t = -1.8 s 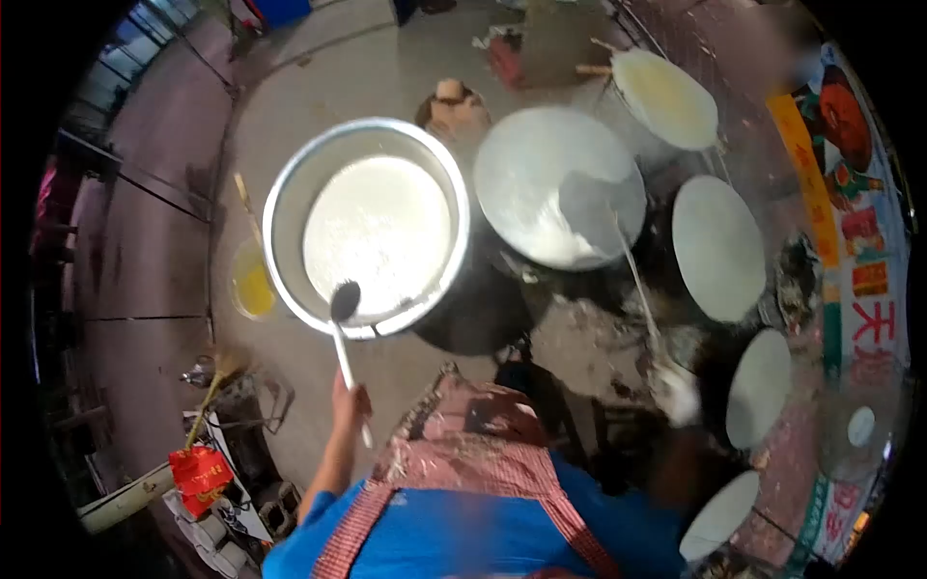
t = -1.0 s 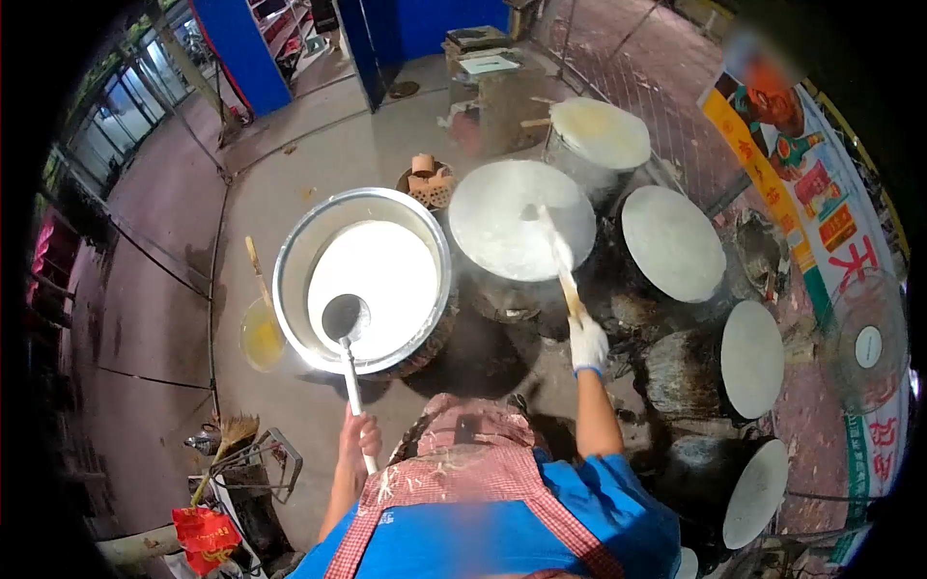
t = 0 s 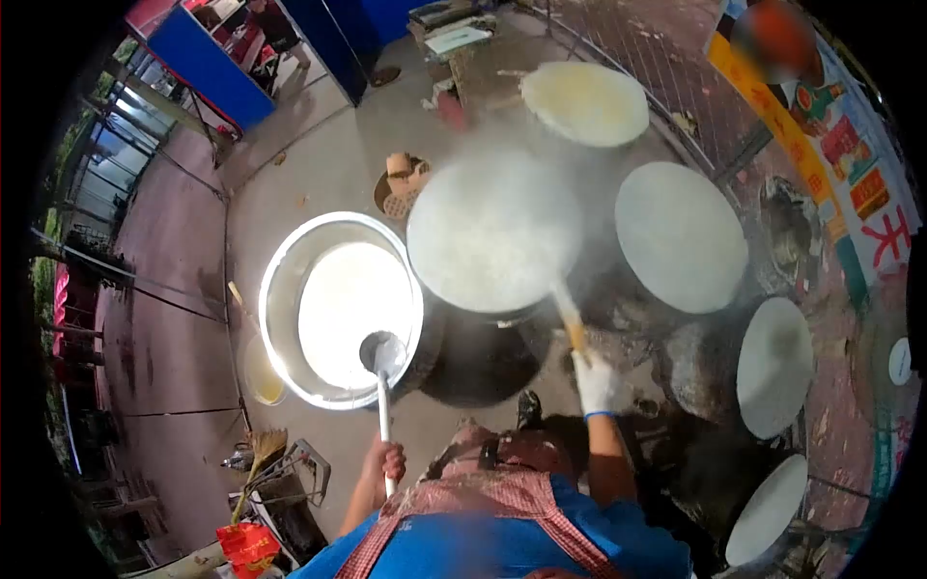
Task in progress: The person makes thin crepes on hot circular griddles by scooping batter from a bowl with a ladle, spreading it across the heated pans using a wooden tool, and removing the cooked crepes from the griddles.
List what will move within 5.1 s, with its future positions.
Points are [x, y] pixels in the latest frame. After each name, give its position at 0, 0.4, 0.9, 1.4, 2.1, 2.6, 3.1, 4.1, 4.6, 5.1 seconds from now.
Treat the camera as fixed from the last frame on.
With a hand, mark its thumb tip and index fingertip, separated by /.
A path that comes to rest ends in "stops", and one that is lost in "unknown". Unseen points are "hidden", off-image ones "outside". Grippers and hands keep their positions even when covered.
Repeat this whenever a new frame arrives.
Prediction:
metal ladle with white handle: [384, 398] [378, 405] [354, 401] [382, 316] [403, 359] [528, 473] [649, 563] [639, 520] [634, 563] [670, 503]
long wooden spreader: [566, 311] [542, 249] [549, 270] [546, 277] [487, 335] [647, 490] outside outside outside [768, 515]
left hand: [392, 444]/[391, 426] [388, 449]/[386, 429] [356, 429]/[354, 446] [386, 341]/[376, 357] [396, 382]/[405, 377] [497, 481]/[494, 491] [635, 564]/[630, 566] [628, 516]/[626, 521] [626, 562]/[620, 564] [662, 505]/[657, 504]
right hand: [576, 349]/[582, 343] [553, 266]/[554, 263] [561, 314]/[564, 308] [577, 312]/[583, 305] [512, 416]/[529, 407] [589, 552]/[599, 545] outside outside outside [720, 554]/[721, 560]

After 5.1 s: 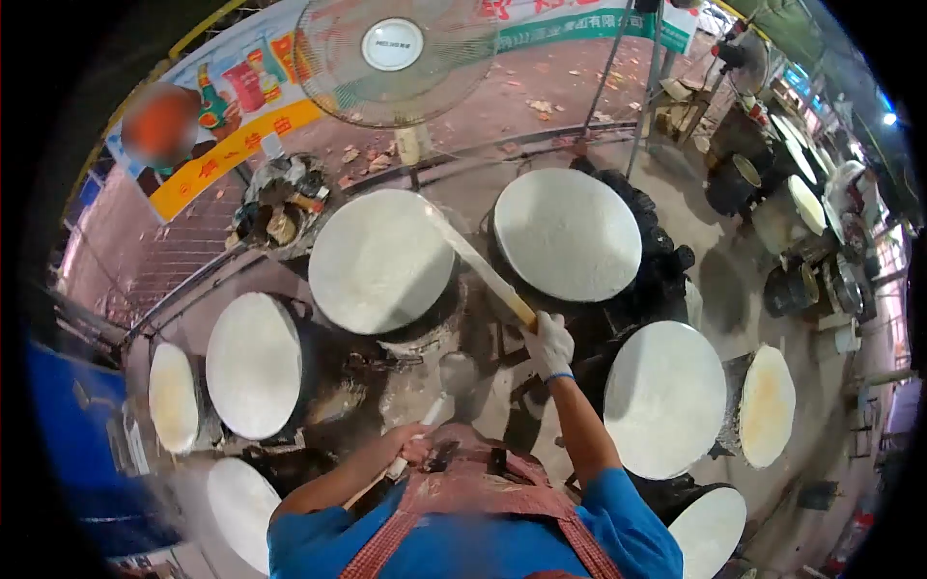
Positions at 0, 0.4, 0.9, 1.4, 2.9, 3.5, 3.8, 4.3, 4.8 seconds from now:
metal ladle with white handle: [433, 413] [423, 363] [440, 348] [470, 373] [423, 492] outside outside outside hidden
long wooden spreader: [482, 268] [460, 224] [568, 125] [793, 165] [582, 321] [310, 545] outside outside hidden
thin round crepe: [568, 234] [568, 234] [565, 232] [695, 220] [768, 406] stops
left hand: [425, 427]/[434, 425] [412, 381]/[411, 383] [427, 365]/[426, 367] [456, 391]/[453, 393] [421, 517]/[429, 520] outside outside outside unknown
right hand: [526, 328]/[541, 319] [510, 257]/[518, 253] [591, 193]/[595, 198] [763, 216]/[761, 220] [562, 363]/[554, 369] [372, 545]/[368, 534] outside outside outside

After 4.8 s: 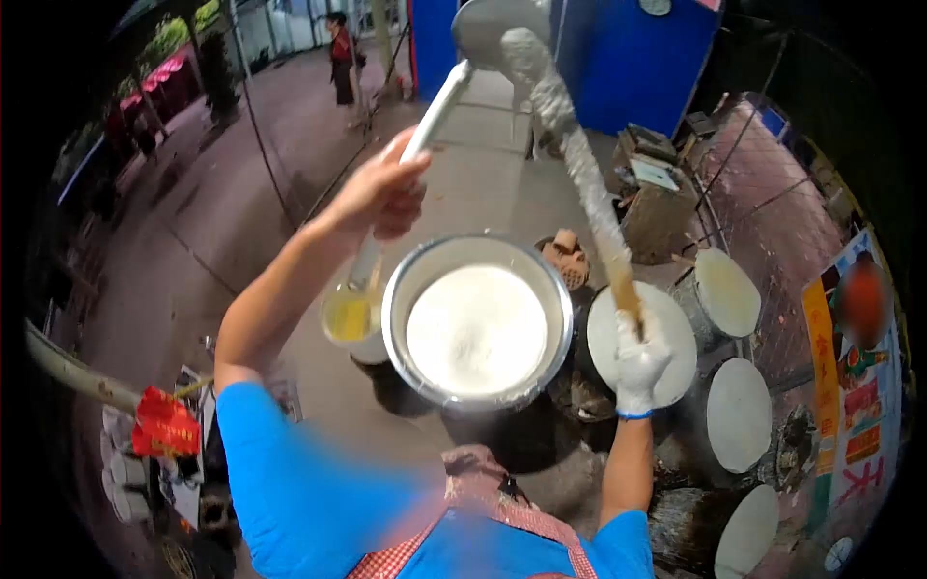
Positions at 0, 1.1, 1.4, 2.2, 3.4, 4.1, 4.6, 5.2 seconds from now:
metal ladle with white handle: [439, 109] outside outside outside outside outside outside [732, 568]
long wooden spreader: [582, 174] outside outside outside outside outside outside outside
left hand: [432, 155]/[437, 137] outside outside [734, 575]/outside outside outside/[731, 578] outside/[735, 577] [719, 578]/[728, 562]
right hand: [622, 316]/[630, 304] outside outside outside outside outside outside outside

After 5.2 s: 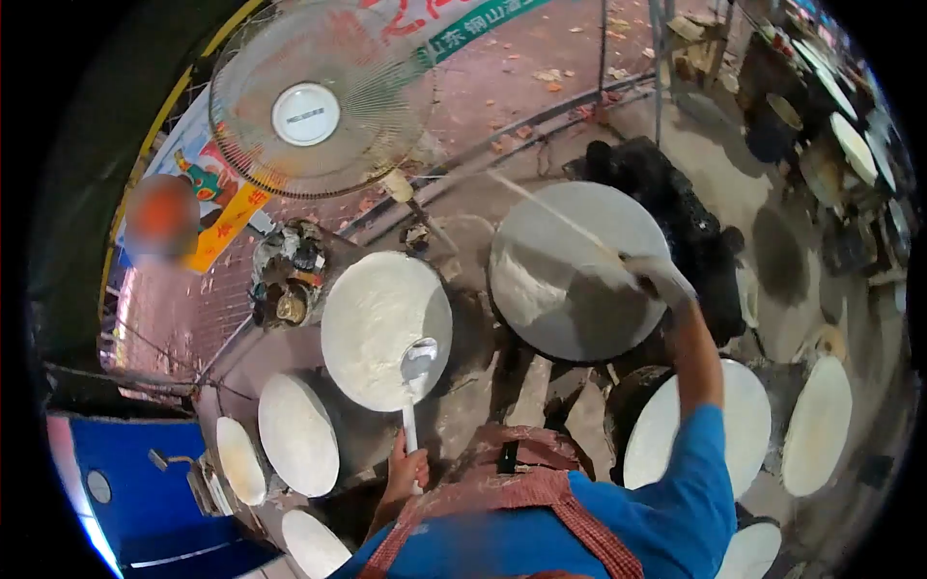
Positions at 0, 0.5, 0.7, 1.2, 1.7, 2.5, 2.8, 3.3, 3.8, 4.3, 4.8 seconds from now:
metal ladle with white handle: [408, 413] [377, 414] [362, 427] [351, 445] [371, 438] [403, 416] [395, 422] [383, 409] [468, 323] [460, 373] [422, 468]
long wooden spreader: [562, 220] [642, 402] [519, 382] [505, 376] [598, 382] [662, 275] [563, 300] [675, 303] [616, 328] [566, 357] [607, 387]
left hand: [425, 455]/[406, 426] [379, 457]/[371, 426] [364, 464]/[361, 435] [353, 484]/[354, 459] [364, 470]/[372, 450] [399, 457]/[403, 429] [392, 451]/[392, 444] [380, 423]/[366, 442] [471, 339]/[453, 351] [467, 395]/[466, 393] [412, 492]/[433, 480]
right hand: [632, 276]/[625, 272] [659, 484]/[662, 472] [526, 433]/[537, 421] [514, 428]/[527, 416] [586, 430]/[599, 420] [648, 332]/[650, 335] [581, 372]/[590, 362] [647, 368]/[648, 357] [633, 400]/[643, 387] [577, 443]/[588, 431] [612, 461]/[630, 449]

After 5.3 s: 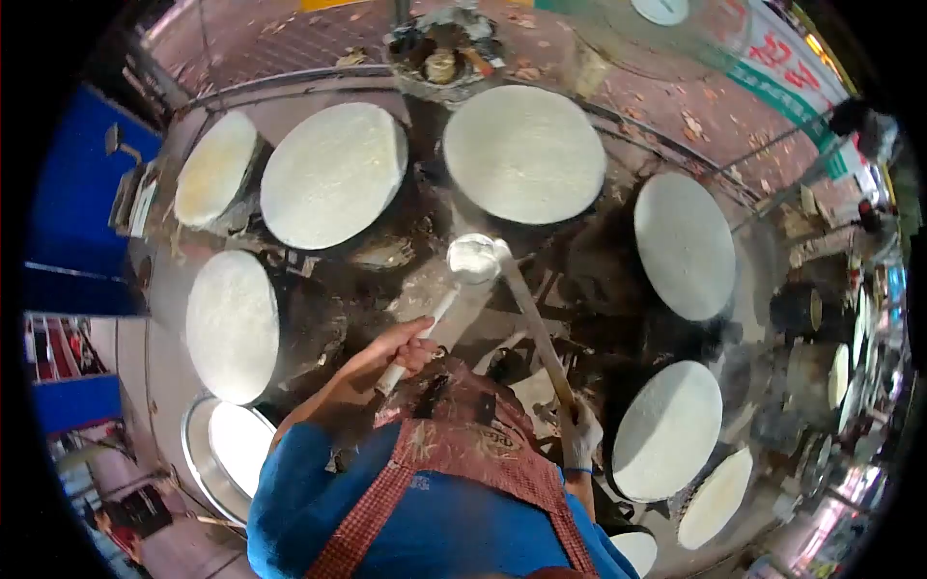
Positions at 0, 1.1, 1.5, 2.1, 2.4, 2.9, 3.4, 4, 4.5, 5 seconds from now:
metal ladle with white handle: [440, 310] [411, 326] [396, 339] [368, 383] [315, 409] [273, 445] [245, 426] [234, 426] [256, 499] [268, 522]
long wooden spreader: [536, 326] [566, 284] [470, 228] [493, 47] [364, 27] [152, 119] [188, 79] [208, 142] [212, 433] [261, 479]
thin round crepe: [523, 153] [523, 153] [523, 153] [539, 102] [494, 49] [256, 134] [170, 159] [216, 168] stops
left hand: [429, 320]/[441, 323] [400, 341]/[416, 337] [388, 366]/[392, 365] [370, 408]/[372, 411] [323, 430]/[324, 431] [287, 463]/[287, 459] [261, 445]/[255, 430] [247, 445]/[242, 427] [270, 507]/[266, 501] [259, 515]/[263, 521]
right hand: [568, 411]/[578, 404] [606, 359]/[617, 357] [558, 244]/[557, 220] [599, 89]/[600, 82] outside [160, 126]/[165, 118] [194, 114]/[198, 112] [228, 166]/[245, 160] [207, 401]/[208, 388] [268, 470]/[269, 454]

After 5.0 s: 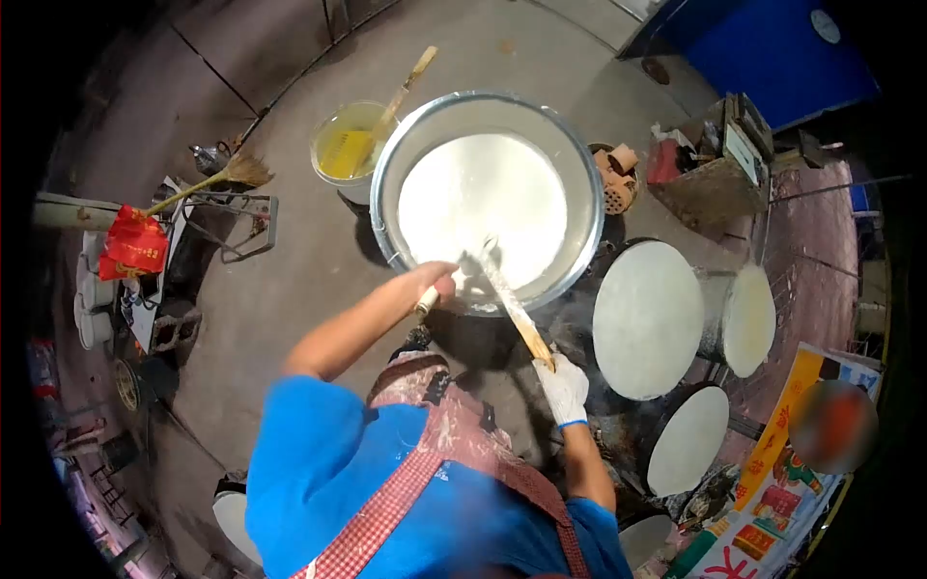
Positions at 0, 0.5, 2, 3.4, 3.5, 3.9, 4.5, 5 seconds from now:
metal ladle with white handle: [449, 278] outside [655, 556] [652, 520] [649, 515] [633, 511] [614, 502] [603, 489]
long wooden spreader: [514, 307] [737, 159] outside [638, 569] [640, 569] [626, 571] [642, 560] [630, 560]
left hand: [462, 261]/[456, 274] outside [645, 544]/[658, 552] [631, 514]/[651, 516] [625, 513]/[645, 511] [607, 521]/[624, 509] [588, 515]/[599, 504] [577, 504]/[589, 491]
right hand: [540, 360]/[552, 362] [681, 329]/[693, 324] outside outside/[603, 575] outside outside outside outside

